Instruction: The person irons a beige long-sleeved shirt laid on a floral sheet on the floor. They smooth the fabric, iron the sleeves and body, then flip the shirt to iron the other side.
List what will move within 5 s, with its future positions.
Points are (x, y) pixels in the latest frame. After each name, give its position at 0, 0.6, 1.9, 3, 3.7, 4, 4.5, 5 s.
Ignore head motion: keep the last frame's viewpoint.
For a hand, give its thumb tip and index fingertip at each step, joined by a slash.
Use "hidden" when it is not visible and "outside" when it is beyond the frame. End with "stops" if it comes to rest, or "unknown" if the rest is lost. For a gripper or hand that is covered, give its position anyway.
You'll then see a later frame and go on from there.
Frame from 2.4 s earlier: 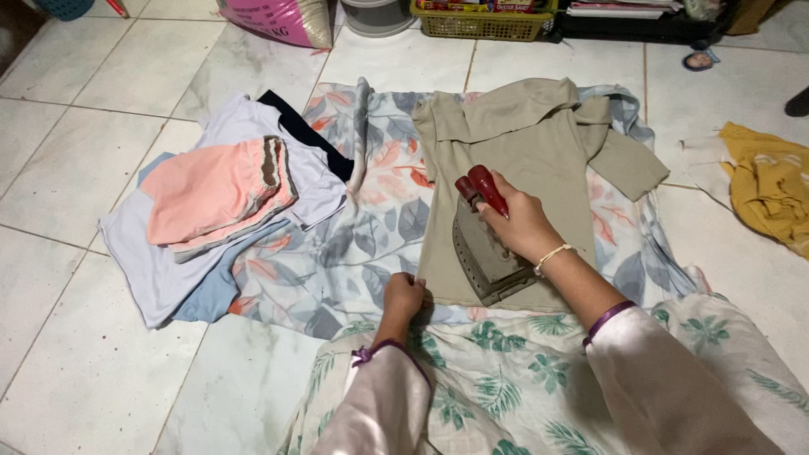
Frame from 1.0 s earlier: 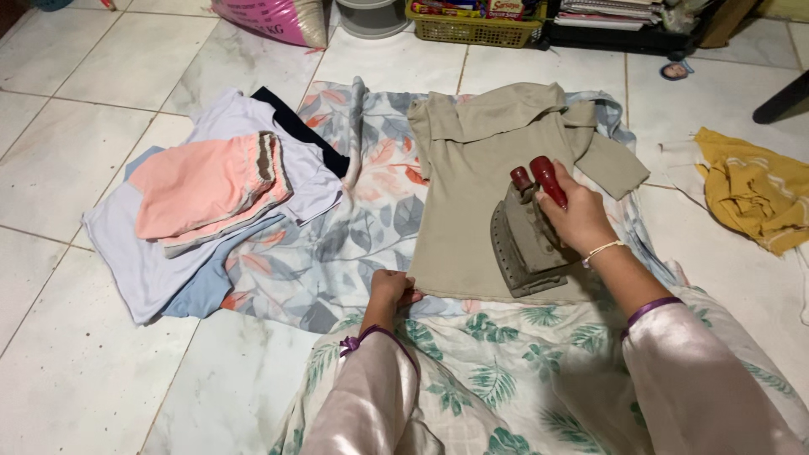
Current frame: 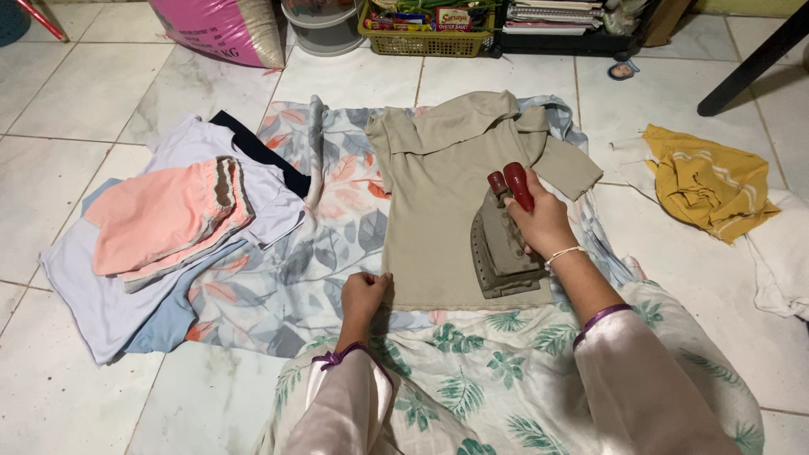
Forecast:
metal iron with red handle: (507, 240) (503, 236) (447, 239) (555, 231) (457, 239) (387, 263) (380, 262) (383, 256)
beige long-sleeved shirt: (460, 200) (461, 199) (449, 186) (460, 202) (465, 183) (459, 189) (461, 194) (462, 196)
left hand: (388, 275)/(378, 289) (386, 277)/(377, 287) (384, 277)/(377, 284) (379, 279)/(374, 285) (379, 290)/(374, 289) stops
right hand: (508, 202)/(523, 166) (496, 197)/(517, 164) (447, 203)/(452, 164) (570, 192)/(587, 153) (458, 217)/(454, 165) (370, 240)/(358, 191) (367, 238)/(358, 193) (368, 230)/(365, 186)

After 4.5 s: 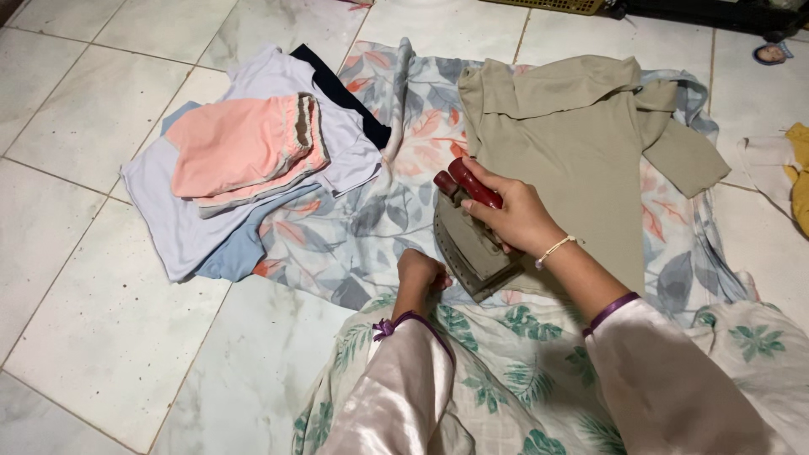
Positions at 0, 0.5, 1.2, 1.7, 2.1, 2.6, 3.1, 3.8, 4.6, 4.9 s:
metal iron with red handle: (475, 238) (476, 231) (556, 208) (633, 223) (617, 203) (604, 143) (622, 216) (638, 213) (535, 202) (544, 216)
beige long-sleeved shirt: (560, 174) (562, 177) (536, 177) (554, 182) (555, 172) stops
left hand: (442, 266)/(440, 271) (441, 265)/(442, 276) (433, 266)/(429, 273) (438, 270)/(430, 275) (471, 203)/(455, 208) (469, 208)/(461, 218) (463, 219)/(453, 232) (459, 221)/(449, 232) (459, 230)/(446, 239) (456, 234)/(448, 243)
right hand: (466, 209)/(463, 157) (466, 201)/(472, 150) (570, 172)/(580, 126) (658, 186)/(679, 138) (635, 170)/(652, 125) (626, 100)/(652, 56) (637, 174)/(660, 127) (656, 176)/(679, 130) (544, 162)/(557, 118) (543, 180)/(553, 133)

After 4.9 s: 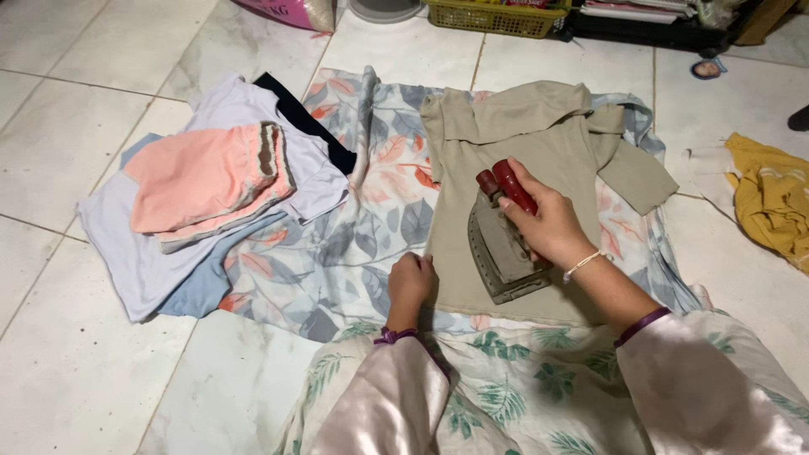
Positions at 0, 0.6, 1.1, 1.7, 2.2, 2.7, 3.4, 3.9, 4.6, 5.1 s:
metal iron with red handle: (507, 240) (315, 176) (344, 205) (349, 221) stops
beige long-sleeved shirt: (518, 177) (518, 177) (518, 177) (526, 200) (561, 248) (535, 279) (607, 280) (637, 330) (677, 291) (604, 274)
left hand: (427, 256)/(420, 265) (298, 249)/(310, 250) (332, 213)/(336, 218) (458, 243)/(440, 217) (463, 269)/(458, 265) (468, 197)/(472, 186) (502, 232)/(502, 219) (546, 250)/(543, 237) (374, 168)/(365, 159) (410, 178)/(400, 175)
right hand: (503, 206)/(510, 160) (319, 186)/(336, 154) (373, 295)/(375, 277) (582, 250)/(605, 231) (637, 294)/(653, 298) (486, 212)/(482, 170) (684, 162)/(673, 160) outside/(790, 247) (784, 236)/(765, 228) (581, 242)/(588, 215)

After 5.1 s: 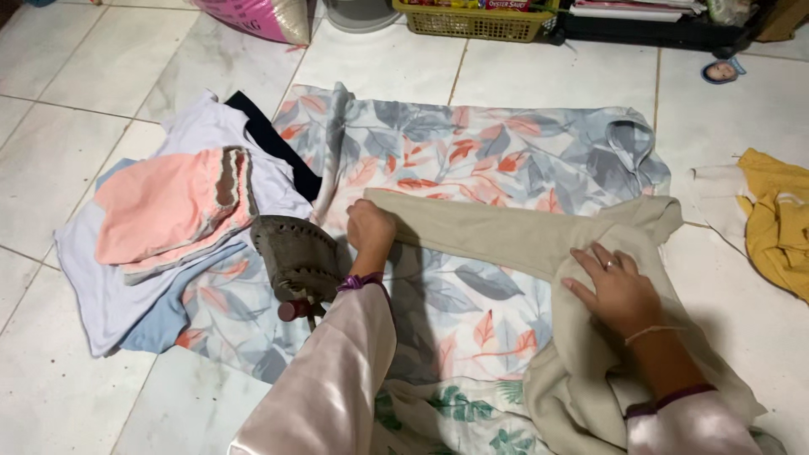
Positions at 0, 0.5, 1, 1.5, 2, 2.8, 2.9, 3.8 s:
metal iron with red handle: (297, 265) (297, 265) (297, 265) (297, 265) (297, 265) (297, 265) (308, 273) (485, 221)
beige long-sleeved shirt: (600, 316) (600, 335) (597, 330) (598, 329) (603, 326) (603, 326) (603, 326) (596, 323)
left hand: (377, 211)/(368, 207) (365, 213)/(353, 208) (361, 215)/(358, 209) (397, 210)/(395, 195) (420, 212)/(384, 189) (318, 329)/(262, 342) (323, 327)/(290, 337) (529, 195)/(495, 186)
right hand: (567, 284)/(576, 251) (568, 305)/(582, 263) (565, 277)/(599, 241) (557, 276)/(584, 236) (535, 331)/(539, 264) (573, 307)/(588, 278) (593, 293)/(606, 266) (649, 240)/(657, 231)

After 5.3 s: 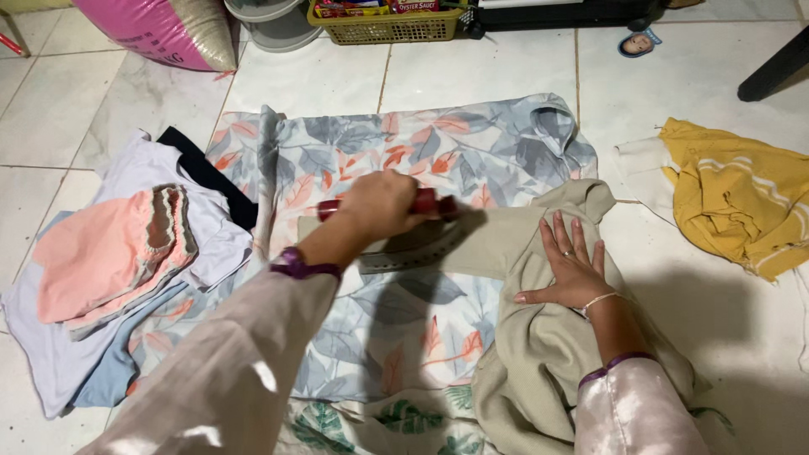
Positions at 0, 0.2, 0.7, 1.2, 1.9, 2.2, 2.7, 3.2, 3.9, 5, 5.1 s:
metal iron with red handle: (407, 231) (347, 229) (390, 223) (501, 222) (435, 232) (383, 232) (311, 241) (277, 246) (281, 243) (294, 223) (331, 226)
left hand: (427, 222)/(404, 205) (365, 206)/(335, 198) (418, 197)/(385, 188) (543, 175)/(508, 170) (463, 181)/(430, 179) (397, 177)/(364, 180) (304, 186)/(273, 194) (257, 192)/(234, 209) (238, 188)/(222, 204) (319, 185)/(275, 193) (358, 205)/(317, 200)
right hand: (520, 305)/(547, 222) (519, 288)/(546, 222) (518, 266)/(548, 215) (524, 273)/(548, 224) (523, 274)/(543, 218) (523, 274)/(543, 219) (525, 275)/(545, 220) (529, 276)/(547, 222) stops

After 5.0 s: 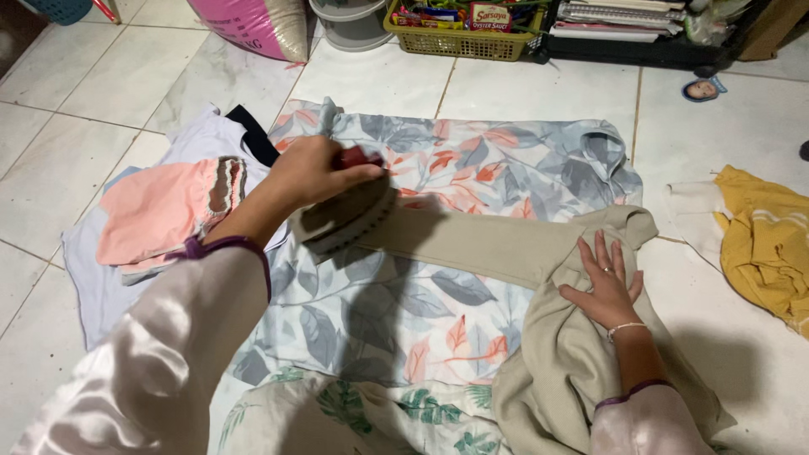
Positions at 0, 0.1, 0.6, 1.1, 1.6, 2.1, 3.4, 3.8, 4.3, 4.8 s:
metal iron with red handle: (344, 206) (380, 212) (482, 254) (496, 256) (478, 252) (488, 250) (324, 216) (312, 217) (309, 217) (326, 203)
left hand: (377, 172)/(334, 175) (413, 193)/(372, 186) (523, 254)/(491, 229) (539, 259)/(510, 228) (520, 255)/(490, 228) (529, 248)/(499, 224) (335, 172)/(307, 174) (313, 167)/(288, 167) (305, 172)/(282, 169) (345, 166)/(315, 166)

